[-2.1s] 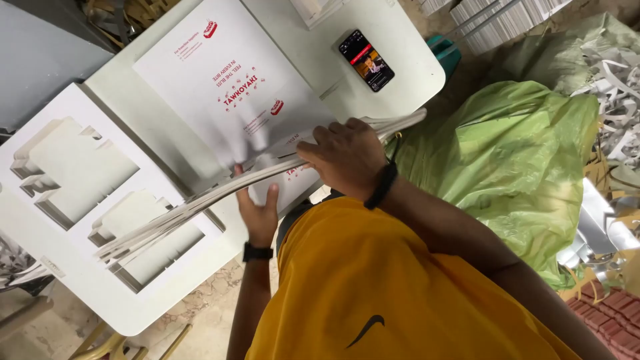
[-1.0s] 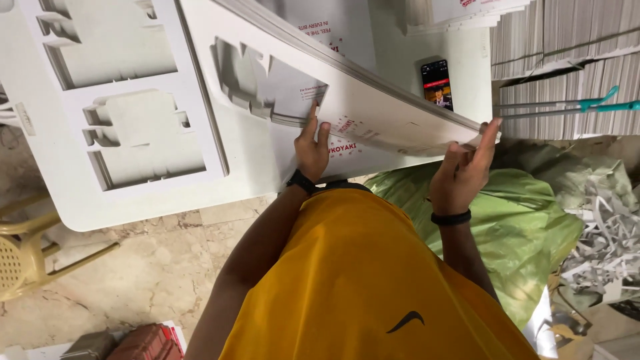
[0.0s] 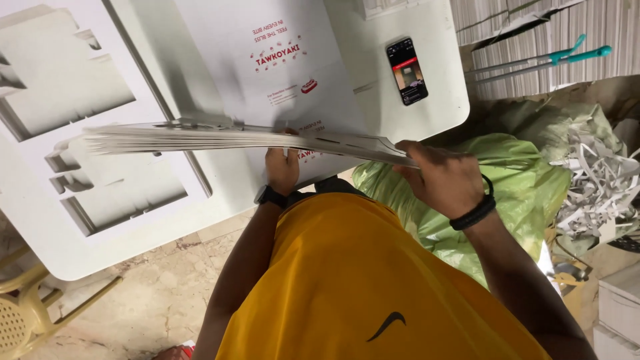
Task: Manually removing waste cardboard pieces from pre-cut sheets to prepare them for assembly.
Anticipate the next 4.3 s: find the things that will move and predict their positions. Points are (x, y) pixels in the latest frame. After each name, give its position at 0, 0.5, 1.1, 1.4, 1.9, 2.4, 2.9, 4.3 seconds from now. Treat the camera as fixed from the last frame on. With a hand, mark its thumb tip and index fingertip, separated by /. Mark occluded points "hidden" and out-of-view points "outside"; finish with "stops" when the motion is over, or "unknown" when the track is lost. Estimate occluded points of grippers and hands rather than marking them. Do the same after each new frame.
stack of white die-cut Tawkoyaki sheets with one cut-out window: (270, 138) (270, 81) (281, 91) (281, 90) (280, 92) (275, 90) stops
left hand: (296, 141)/(291, 131) (275, 106)/(265, 83) (323, 195)/(323, 174) (300, 204)/(299, 187) (289, 163)/(286, 146) (245, 173)/(230, 163) (252, 168)/(242, 171) (261, 176)/(247, 182)
right hand: (401, 165)/(404, 150) (401, 146)/(409, 135) (344, 149)/(349, 147) (343, 144)/(349, 144) (345, 145)/(351, 146) (342, 141)/(345, 142) (343, 148)/(358, 143) (257, 178)/(275, 182)

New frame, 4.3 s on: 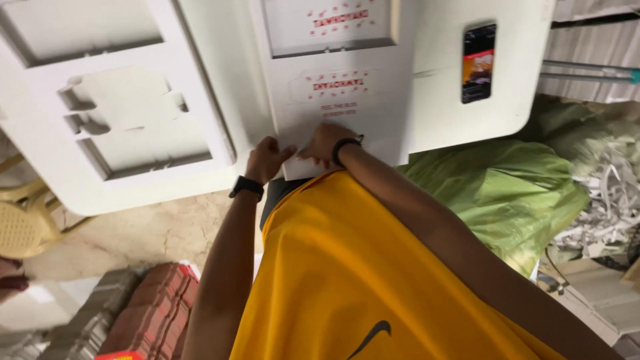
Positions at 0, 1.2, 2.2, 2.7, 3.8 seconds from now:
stack of white die-cut Tawkoyaki sheets with one cut-out window: (334, 56) (339, 57) (353, 59) (352, 58) (348, 56)
left hand: (298, 149)/(279, 149) (337, 162)/(336, 164) (332, 163)/(333, 174) (317, 163)/(316, 177) (329, 158)/(328, 169)
right hand: (298, 159)/(316, 166) (340, 160)/(355, 165) (348, 163)/(360, 167) (338, 165)/(356, 167) (346, 164)/(356, 165)

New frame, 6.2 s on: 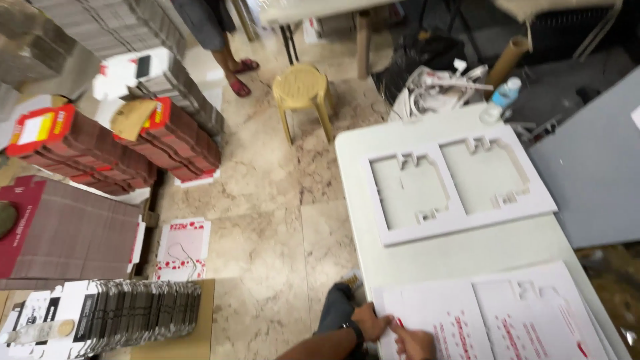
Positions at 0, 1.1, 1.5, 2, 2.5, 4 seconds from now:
stack of white die-cut Tawkoyaki sheets with one cut-out window: (472, 325) (493, 337) (489, 335) (489, 336) (489, 333) (477, 322)
left hand: (391, 316)/(378, 308) (404, 321)/(392, 315) (404, 326)/(385, 319) (395, 297)/(378, 280) (395, 297)/(384, 290) (399, 347)/outside
right hand: (388, 319)/(394, 341) (400, 319)/(403, 340) (396, 327)/(397, 347) (416, 323)/(411, 336) (407, 306)/(407, 323) outside

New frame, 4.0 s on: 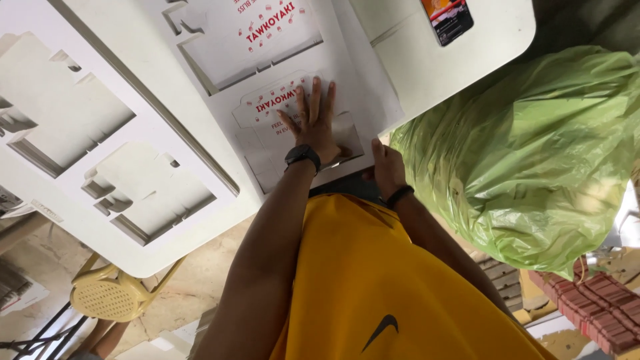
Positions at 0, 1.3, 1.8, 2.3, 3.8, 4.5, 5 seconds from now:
stack of white die-cut Tawkoyaki sheets with one cut-out window: (267, 72) (273, 79) (270, 80) (274, 76) (275, 80) (276, 78) (282, 79)
left hand: (331, 154)/(332, 85) (238, 117)/(231, 127) (235, 115)/(226, 127) (247, 107)/(231, 75) (265, 100)/(257, 82) (263, 98)/(257, 84) (273, 98)/(269, 85)
right hand: (376, 138)/(366, 159) (265, 124)/(276, 139) (245, 126)/(256, 135) (253, 119)/(261, 132) (266, 101)/(269, 111) (265, 98)/(271, 118) (269, 96)/(274, 113)

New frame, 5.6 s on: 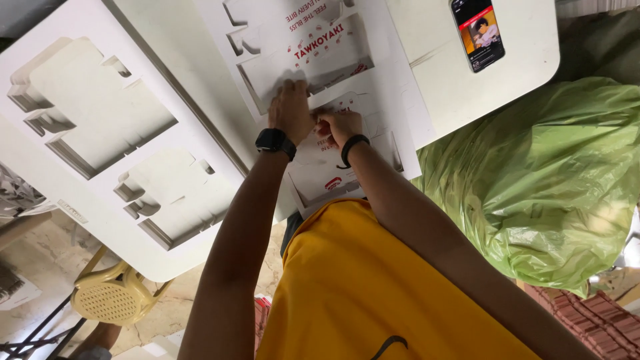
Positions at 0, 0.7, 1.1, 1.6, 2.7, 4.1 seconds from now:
left hand: (313, 112)/(306, 100) (316, 113)/(304, 92) (314, 115)/(303, 97) (310, 117)/(308, 98) (304, 120)/(305, 94) (295, 138)/(292, 93)
right hand: (316, 112)/(317, 125) (325, 115)/(323, 128) (325, 120)/(323, 133) (320, 115)/(323, 133) (318, 113)/(321, 123) (302, 133)/(306, 142)

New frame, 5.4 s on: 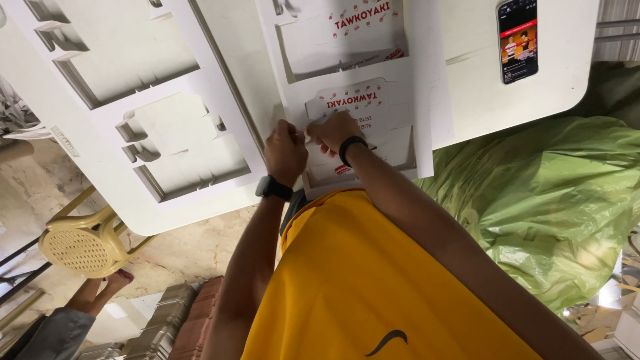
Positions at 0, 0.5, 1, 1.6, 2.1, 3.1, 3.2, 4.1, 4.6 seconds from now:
left hand: (299, 136)/(293, 135) (300, 140)/(290, 126) (305, 146)/(293, 128) (297, 128)/(287, 136) (299, 133)/(289, 137) (304, 128)/(291, 131) (304, 129)/(293, 131) (311, 132)/(301, 134) (311, 148)/(293, 143)
right hand: (304, 131)/(317, 145) (307, 134)/(317, 143) (308, 135)/(321, 147) (301, 130)/(319, 145) (309, 132)/(319, 144) (303, 131)/(318, 147) (305, 131)/(318, 145) (317, 139)/(330, 144) (325, 146)/(333, 155)

